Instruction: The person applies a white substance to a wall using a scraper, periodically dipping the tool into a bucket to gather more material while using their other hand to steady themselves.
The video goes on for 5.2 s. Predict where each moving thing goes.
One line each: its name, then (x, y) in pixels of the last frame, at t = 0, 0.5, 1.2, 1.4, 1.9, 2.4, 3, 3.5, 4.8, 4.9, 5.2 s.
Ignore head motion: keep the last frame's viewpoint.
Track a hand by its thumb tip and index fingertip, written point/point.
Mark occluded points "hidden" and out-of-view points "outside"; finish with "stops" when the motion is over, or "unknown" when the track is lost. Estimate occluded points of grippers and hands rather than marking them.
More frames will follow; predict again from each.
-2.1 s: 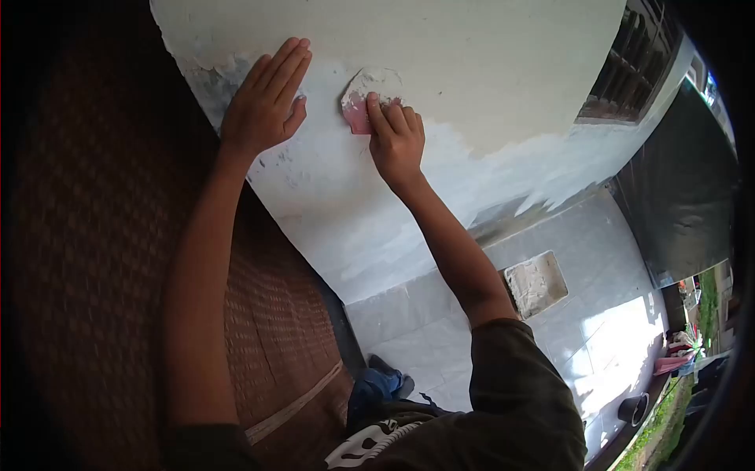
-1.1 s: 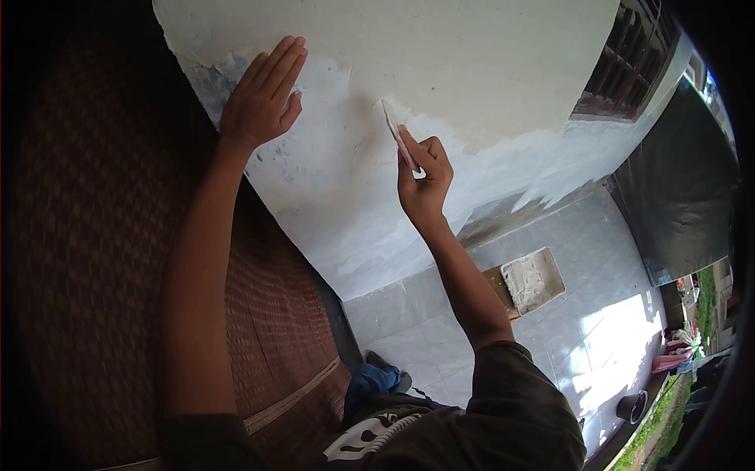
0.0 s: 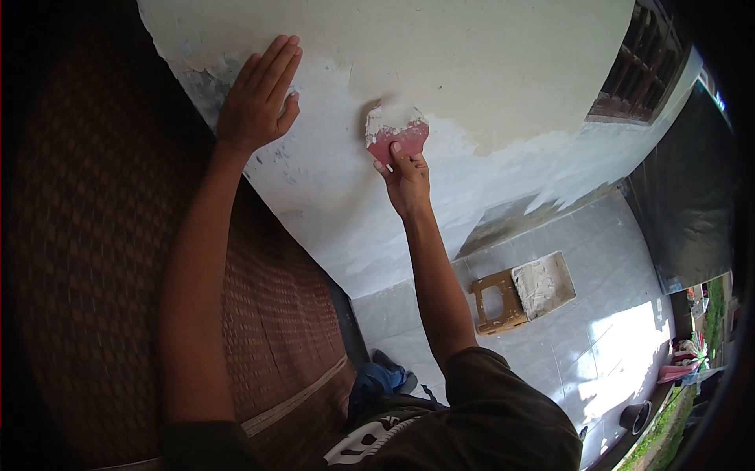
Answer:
pink plastic putty scraper: (396, 134) (384, 145) (390, 116) (367, 132) (389, 111) (360, 153) (351, 149) (360, 133) (360, 138) (351, 148) (387, 119)
right hand: (396, 143)/(393, 138) (385, 153)/(381, 152) (391, 141)/(392, 116) (364, 155)/(366, 135) (387, 137)/(391, 111) (363, 175)/(364, 149) (357, 172)/(351, 146) (361, 156)/(355, 132) (350, 160)/(357, 134) (342, 171)/(347, 143) (371, 146)/(379, 117)

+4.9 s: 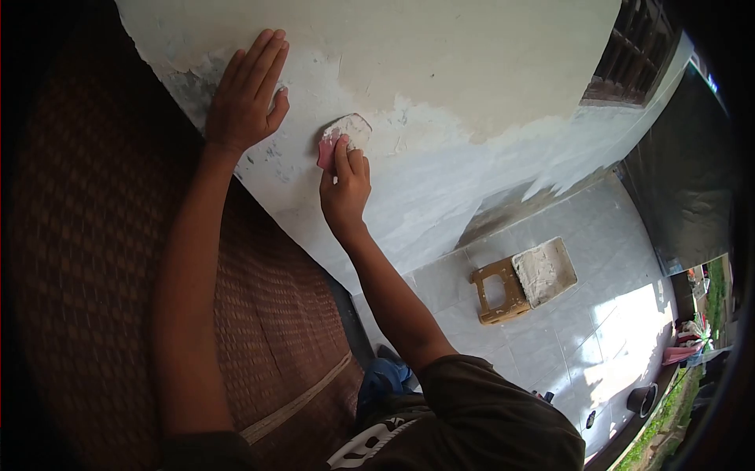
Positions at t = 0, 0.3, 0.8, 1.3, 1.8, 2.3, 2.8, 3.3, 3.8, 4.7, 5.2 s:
pink plastic putty scraper: (343, 142) (379, 110) (324, 200) (384, 167) (391, 170) (462, 162) (540, 174) (580, 195) (574, 238) (528, 260) (528, 273)
right hand: (336, 166)/(339, 138) (364, 139)/(371, 109) (325, 212)/(322, 193) (387, 177)/(377, 170) (395, 179)/(383, 173) (465, 176)/(455, 170) (542, 184)/(536, 177) (584, 200)/(579, 196) (577, 241)/(574, 240) (534, 262)/(533, 259) (532, 274)/(534, 271)

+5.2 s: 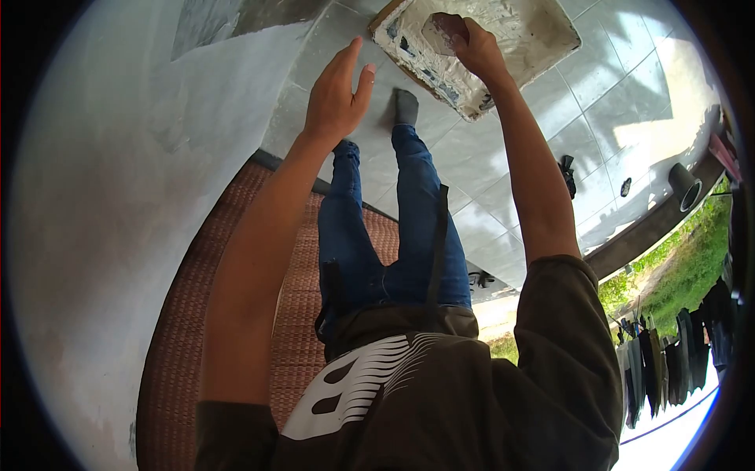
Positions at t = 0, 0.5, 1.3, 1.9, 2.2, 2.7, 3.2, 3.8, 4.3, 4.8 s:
pink plastic putty scraper: (445, 33) (428, 40) (309, 59) (129, 346) (126, 386) (127, 450) (112, 441) (142, 409) (102, 421) (123, 433)
left hand: (369, 68)/(358, 39) (372, 84)/(360, 55) (204, 168)/(179, 133) (119, 367)/(85, 356) (129, 408)/(101, 405) (131, 444)/(122, 454) (120, 433)/(121, 444) (119, 429)/(120, 443) (120, 444)/(126, 456) (118, 444)/(125, 457)
right hand: (456, 36)/(460, 25) (437, 42)/(436, 29) (325, 56)/(304, 47) (140, 363)/(105, 328) (139, 398)/(106, 376) (136, 449)/(130, 447) (116, 429)/(119, 446) (140, 403)/(142, 417) (106, 409)/(108, 424) (126, 421)/(129, 438)

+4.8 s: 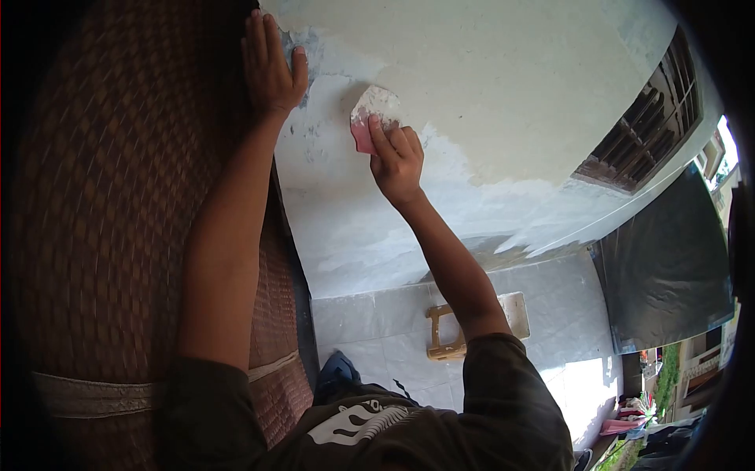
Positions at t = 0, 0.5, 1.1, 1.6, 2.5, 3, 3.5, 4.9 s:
pink plastic putty scraper: (375, 119) (364, 120) (386, 106) (389, 92) (356, 116) (377, 96) (336, 131) (373, 85)
right hand: (380, 145)/(368, 119) (365, 139)/(357, 118) (380, 127)/(379, 102) (386, 116)/(383, 87) (355, 137)/(347, 113) (382, 123)/(374, 92) (342, 148)/(338, 123) (378, 111)/(377, 84)

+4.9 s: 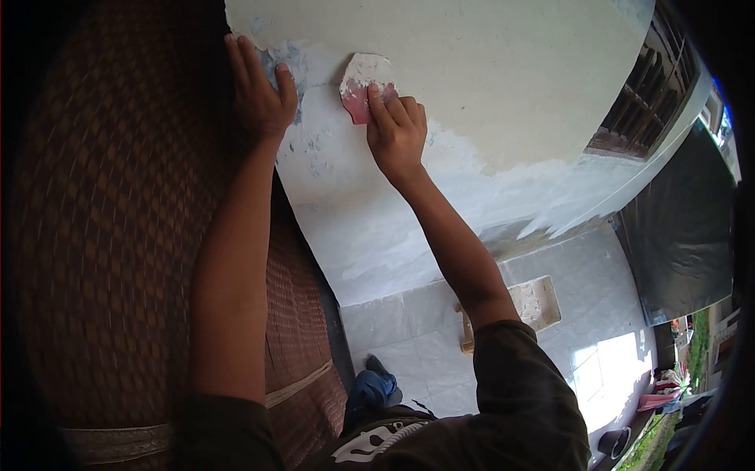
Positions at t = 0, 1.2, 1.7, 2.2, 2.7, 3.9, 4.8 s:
pink plastic putty scraper: (367, 88) (364, 115) (379, 167) (460, 166) (511, 173) (535, 310) (514, 322)
right hand: (377, 114)/(371, 87) (364, 141)/(365, 110) (389, 179)/(379, 178) (468, 176)/(457, 173) (510, 181)/(503, 179) (537, 312)/(536, 311) (519, 323)/(521, 320)

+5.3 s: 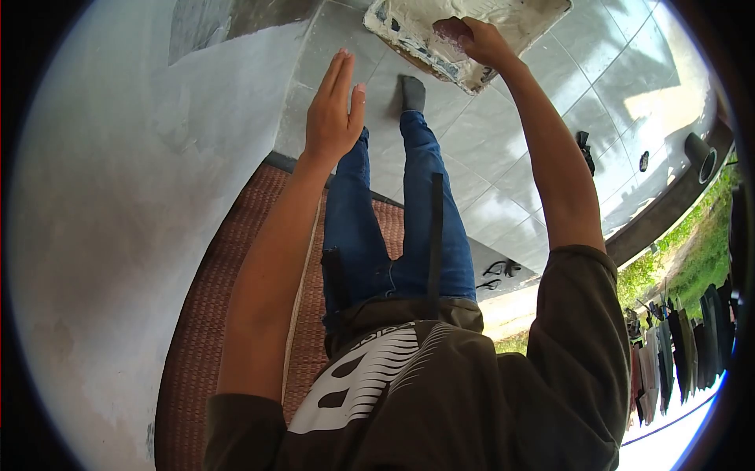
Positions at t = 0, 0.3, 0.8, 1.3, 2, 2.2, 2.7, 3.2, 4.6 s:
pink plastic putty scraper: (453, 37) (449, 40) (377, 39) (209, 237) (226, 362) (213, 371) (152, 401) (103, 393) (80, 339)
left hand: (361, 86)/(350, 55) (354, 89)/(342, 58) (249, 145)/(219, 113) (179, 311)/(143, 305) unknown
right hand: (461, 37)/(460, 26) (455, 43)/(451, 30) (394, 37)/(371, 28) (217, 245)/(193, 224) (241, 371)/(219, 355) (230, 379)/(208, 364) (165, 401)/(157, 398) (108, 379)/(106, 404) (88, 326)/(82, 349)

